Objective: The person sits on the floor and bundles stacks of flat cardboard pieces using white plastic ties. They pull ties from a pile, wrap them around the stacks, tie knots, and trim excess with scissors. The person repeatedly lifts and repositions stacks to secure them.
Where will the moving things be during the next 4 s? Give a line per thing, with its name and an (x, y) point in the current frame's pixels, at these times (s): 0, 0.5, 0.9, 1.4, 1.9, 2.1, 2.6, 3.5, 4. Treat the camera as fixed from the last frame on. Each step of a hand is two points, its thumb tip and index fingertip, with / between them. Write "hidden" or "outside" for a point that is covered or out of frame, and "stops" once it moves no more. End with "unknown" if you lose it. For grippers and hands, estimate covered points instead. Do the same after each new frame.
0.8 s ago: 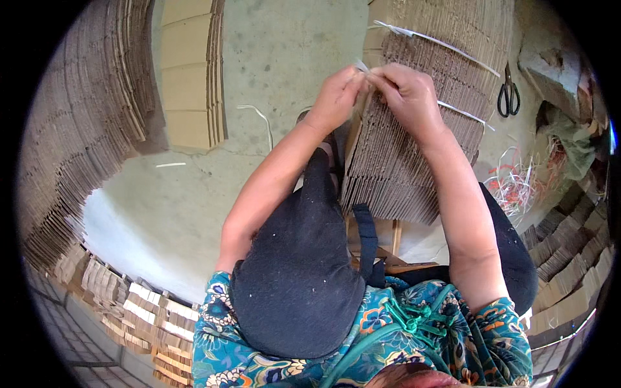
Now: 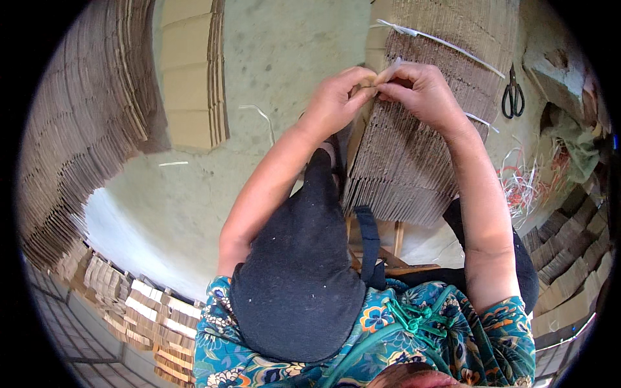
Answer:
tied bundle of flat cardboard: (427, 107) (427, 107) (427, 107) (427, 107) (427, 107) (429, 68) (547, 62) (539, 368) (553, 372)
knotted white plastic tie: (383, 78) (378, 98) (384, 84) (401, 88) (422, 103) (422, 103) hidden hidden hidden
left hand: (371, 90)/(374, 83) (367, 83)/(369, 81) (365, 79)/(366, 79) (358, 78)/(355, 78) (358, 70)/(350, 56) (378, 82)/(351, 54) (402, 71)/outside (529, 345)/(586, 315) unknown
right hand: (384, 87)/(381, 82) (380, 81)/(381, 78) (382, 82)/(384, 78) (389, 88)/(396, 88) (493, 91)/(492, 91) (458, 93)/(451, 92) (536, 90)/(513, 66) (538, 306)/(549, 291) (534, 347)/(542, 339)

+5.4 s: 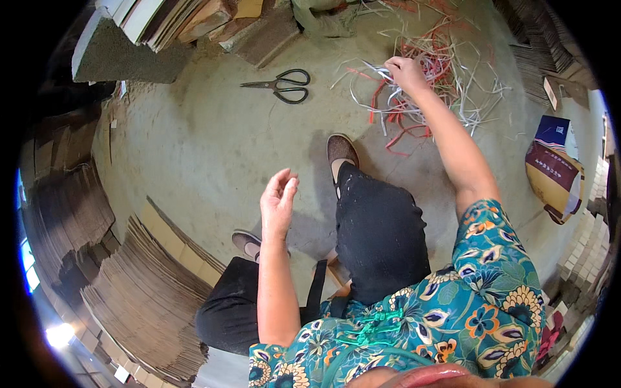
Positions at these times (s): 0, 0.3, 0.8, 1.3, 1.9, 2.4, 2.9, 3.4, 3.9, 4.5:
long white plastic tie: (386, 78) (361, 108) (230, 129) (194, 135) (248, 127) (236, 225) stops
long white plastic tie: hidden hidden hidden hidden (381, 115) (385, 86) outside outside (246, 334) (286, 297)
left hand: (293, 179)/(290, 168) (353, 128)/(353, 108) (131, 233)/(137, 227) (163, 205)/(169, 195) (189, 206)/(176, 195) (279, 187)/(262, 174) (278, 355)/(281, 350) (178, 372)/(182, 366) (178, 344)/(183, 338) (189, 316)/(196, 310)
right hand: (387, 66)/(387, 67) (371, 105)/(369, 98) (405, 69)/(407, 74) (206, 198)/(202, 174) (329, 41)/(323, 15) (372, 90)/(374, 95) (489, 314)/(483, 298) (592, 217)/(586, 199) (472, 113)/(471, 96) (532, 83)/(533, 72)

